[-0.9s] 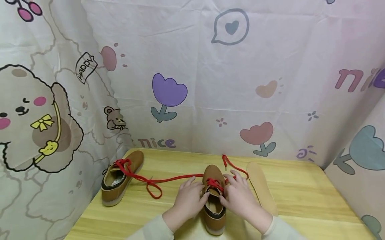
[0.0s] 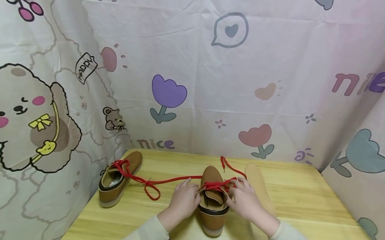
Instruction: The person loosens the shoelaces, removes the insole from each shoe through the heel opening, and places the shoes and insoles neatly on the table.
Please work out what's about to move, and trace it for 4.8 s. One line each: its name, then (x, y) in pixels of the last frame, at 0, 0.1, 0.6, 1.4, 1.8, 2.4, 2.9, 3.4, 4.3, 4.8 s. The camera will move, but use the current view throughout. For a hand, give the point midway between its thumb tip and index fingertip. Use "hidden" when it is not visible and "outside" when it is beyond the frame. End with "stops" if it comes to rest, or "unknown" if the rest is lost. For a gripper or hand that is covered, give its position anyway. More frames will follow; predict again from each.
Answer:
left hand: (196, 195) (196, 195) (200, 191) (199, 187) (196, 189) (193, 190) (198, 189) (198, 183) (206, 170) (205, 174)
right hand: (226, 202) (226, 202) (219, 197) (220, 190) (225, 191) (227, 192) (222, 191) (220, 193) (223, 204) (223, 203)

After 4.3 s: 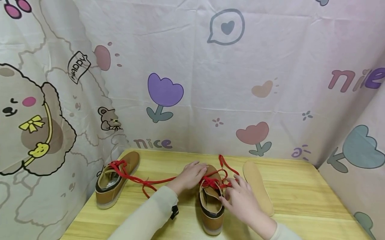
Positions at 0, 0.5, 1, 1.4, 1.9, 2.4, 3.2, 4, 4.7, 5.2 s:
brown leather shoe with red laces: (211, 199) (212, 199) (216, 199) (218, 198) (219, 197) (219, 198) (215, 199) (210, 197) stops
left hand: (204, 169) (203, 173) (200, 178) (198, 182) (198, 179) (200, 176) (191, 184) (187, 190) (187, 196) (187, 196)
right hand: (221, 203) (221, 202) (227, 200) (229, 197) (231, 196) (237, 204) (233, 195) (228, 190) (224, 194) (226, 195)

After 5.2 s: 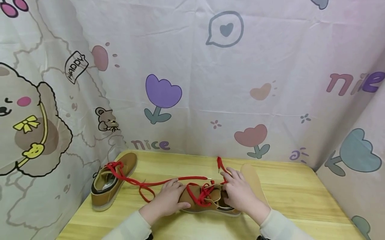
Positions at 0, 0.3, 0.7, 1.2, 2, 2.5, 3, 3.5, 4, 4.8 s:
tan insole: hidden hidden hidden (220, 198) (224, 195) (233, 194) (233, 197) (239, 196) (246, 196) (250, 198)
right hand: (223, 198) (222, 199) (223, 199) (224, 198) (232, 195) (243, 191) (237, 196) (246, 193) (253, 193) (245, 195)

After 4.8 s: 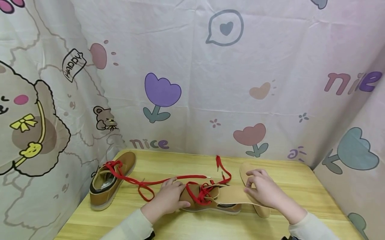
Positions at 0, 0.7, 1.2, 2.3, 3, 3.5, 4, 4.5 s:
tan insole: (249, 196) (258, 199) (266, 203) (281, 186) (283, 189) (280, 192) stops
right hand: (244, 193) (260, 195) (267, 198) (287, 184) (287, 187) (286, 193) unknown

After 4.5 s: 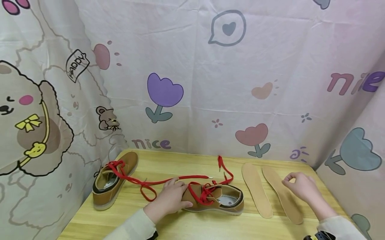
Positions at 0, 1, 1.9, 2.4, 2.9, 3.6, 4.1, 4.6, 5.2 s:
left hand: (187, 198) (187, 198) (187, 198) (187, 198) (186, 195) (186, 183) (189, 189) (193, 185) (192, 178)
right hand: (283, 183) (267, 187) (249, 196) (240, 195) (237, 198) (233, 205) (229, 194) (224, 200) (219, 203)

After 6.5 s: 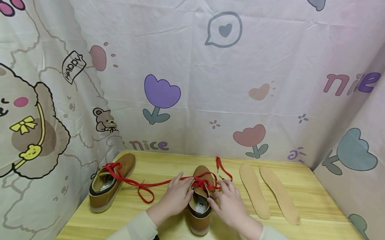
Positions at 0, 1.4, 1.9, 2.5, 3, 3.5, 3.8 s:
brown leather shoe with red laces: (201, 199) (200, 199) (200, 199) (200, 198) (187, 195) (171, 191) (163, 190)
left hand: (190, 187) (203, 188) (212, 195) (205, 195) (191, 191) (174, 188) (166, 186)
right hand: (207, 202) (224, 202) (232, 200) (235, 202) (242, 202) (251, 201) (256, 200)

